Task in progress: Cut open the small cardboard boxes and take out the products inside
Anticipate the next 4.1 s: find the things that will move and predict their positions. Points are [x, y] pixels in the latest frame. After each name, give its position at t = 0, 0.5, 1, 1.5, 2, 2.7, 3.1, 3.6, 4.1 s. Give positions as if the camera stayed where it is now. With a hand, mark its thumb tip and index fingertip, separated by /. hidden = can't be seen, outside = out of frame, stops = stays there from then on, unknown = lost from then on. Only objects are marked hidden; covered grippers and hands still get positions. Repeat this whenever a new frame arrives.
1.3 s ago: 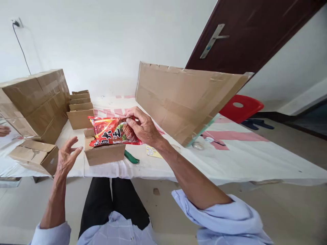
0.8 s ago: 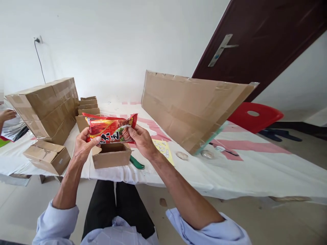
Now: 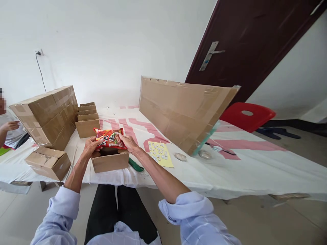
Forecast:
open small cardboard box: [110, 160] [110, 160] [110, 160] [113, 154] [103, 144] [90, 132] [93, 125] stops
red food packet: [109, 139] [104, 114] [91, 129] [94, 132] [104, 126] stops
taped small cardboard box: [49, 163] [49, 163] [49, 163] [49, 163] [49, 163] [49, 163] [49, 163] [57, 165] [66, 162]
green utility knife: [135, 165] [135, 165] [135, 165] [135, 165] [135, 165] [135, 165] [131, 160] [133, 163] [133, 163]
left hand: [106, 139]/[102, 141] [99, 125]/[95, 115] [90, 134]/[85, 130] [94, 136]/[89, 134] [81, 137]/[78, 136] [97, 137]/[97, 141] [105, 133]/[102, 132] [55, 170]/[64, 147] [68, 165]/[74, 147]
right hand: [115, 131]/[119, 140] [117, 112]/[115, 118] [131, 154]/[123, 138] [123, 151]/[120, 143] [113, 140]/[113, 138] [120, 143]/[120, 140] [131, 160]/[129, 158] [132, 166]/[131, 162] [134, 167]/[132, 162]

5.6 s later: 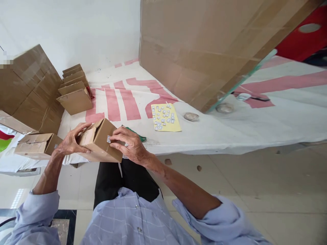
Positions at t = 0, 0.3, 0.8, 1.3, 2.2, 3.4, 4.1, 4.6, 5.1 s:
taped small cardboard box: [101, 141] [101, 142] [101, 142] [101, 143] [94, 148] [92, 144] [99, 146] stops
small white label sticker: [109, 139] [109, 139] [109, 139] [110, 140] [102, 138] [95, 136] [105, 140] [106, 142] [106, 143]
left hand: [92, 154]/[92, 125] [92, 154]/[93, 125] [92, 154]/[93, 126] [92, 155]/[94, 126] [84, 157]/[91, 129] [81, 157]/[85, 131] [84, 157]/[92, 128] [85, 158]/[94, 130] [83, 156]/[92, 129]
right hand: [110, 142]/[107, 141] [109, 142]/[106, 143] [110, 141]/[107, 144] [111, 144]/[108, 148] [102, 141]/[102, 146] [102, 143]/[99, 143] [105, 146]/[101, 149] [107, 148]/[104, 152] [104, 148]/[102, 151]

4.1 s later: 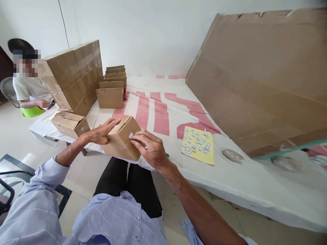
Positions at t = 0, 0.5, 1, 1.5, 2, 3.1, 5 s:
small white label sticker: [131, 135] [132, 138] [131, 138] [132, 139] [131, 138] [140, 132] [217, 130]
right hand: [133, 139]/[129, 141] [134, 142]/[130, 145] [131, 141]/[128, 142] [133, 141]/[130, 146] [132, 142]/[130, 143] [143, 133]/[142, 137] [219, 134]/[212, 136]

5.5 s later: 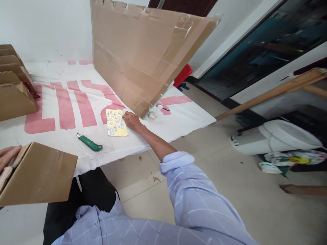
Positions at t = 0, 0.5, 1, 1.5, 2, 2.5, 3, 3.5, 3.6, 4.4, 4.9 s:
taped small cardboard box: hidden hidden [48, 172] [73, 165] [70, 166] [41, 184] [58, 181] [63, 177] [63, 177] [61, 180] [65, 181]
right hand: [123, 118]/[123, 121] [112, 119]/[110, 116] [70, 185]/[70, 142] [97, 175]/[91, 158] [94, 169]/[91, 164] [73, 170]/[71, 157] [51, 201]/[31, 208] [61, 186]/[50, 195] [61, 186]/[51, 194] [59, 187]/[53, 191] [62, 194]/[50, 209]

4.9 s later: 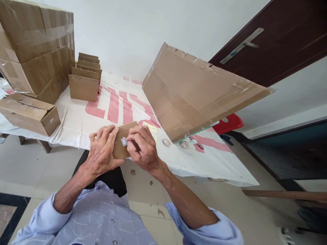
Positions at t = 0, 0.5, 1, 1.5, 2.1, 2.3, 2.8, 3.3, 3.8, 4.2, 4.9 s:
left hand: [119, 156]/[120, 130] [120, 155]/[120, 130] [118, 156]/[119, 129] [119, 155]/[119, 129] [118, 155]/[120, 130] [117, 155]/[120, 130] [117, 155]/[119, 130] [117, 156]/[120, 130] [117, 155]/[121, 130] [117, 155]/[120, 131] [108, 156]/[113, 126]
right hand: [130, 141]/[123, 143] [128, 142]/[121, 144] [133, 140]/[123, 138] [125, 140]/[126, 143] [127, 139]/[127, 144] [130, 136]/[128, 142] [126, 138]/[126, 142] [125, 139]/[123, 145] [125, 140]/[125, 144] [126, 139]/[126, 145] [153, 132]/[150, 137]

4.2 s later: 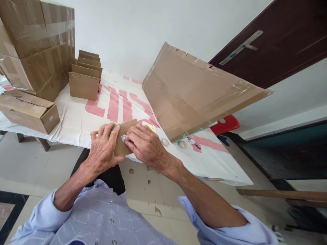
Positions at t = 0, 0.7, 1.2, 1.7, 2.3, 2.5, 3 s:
taped small cardboard box: [123, 137] [121, 139] [100, 135] stops
green utility knife: hidden hidden [127, 137] [126, 137] [128, 122] [114, 128] [114, 128]
left hand: [116, 154]/[120, 129] [108, 155]/[113, 125] [83, 150]/[83, 126] [86, 135]/[77, 130] [86, 136]/[77, 132] [87, 136]/[79, 129] [87, 137]/[80, 132]
right hand: [126, 137]/[126, 144] [153, 131]/[150, 136] [128, 135]/[130, 138] [127, 132]/[127, 134] [130, 125]/[129, 130] [116, 130]/[115, 133] [115, 129]/[116, 135]

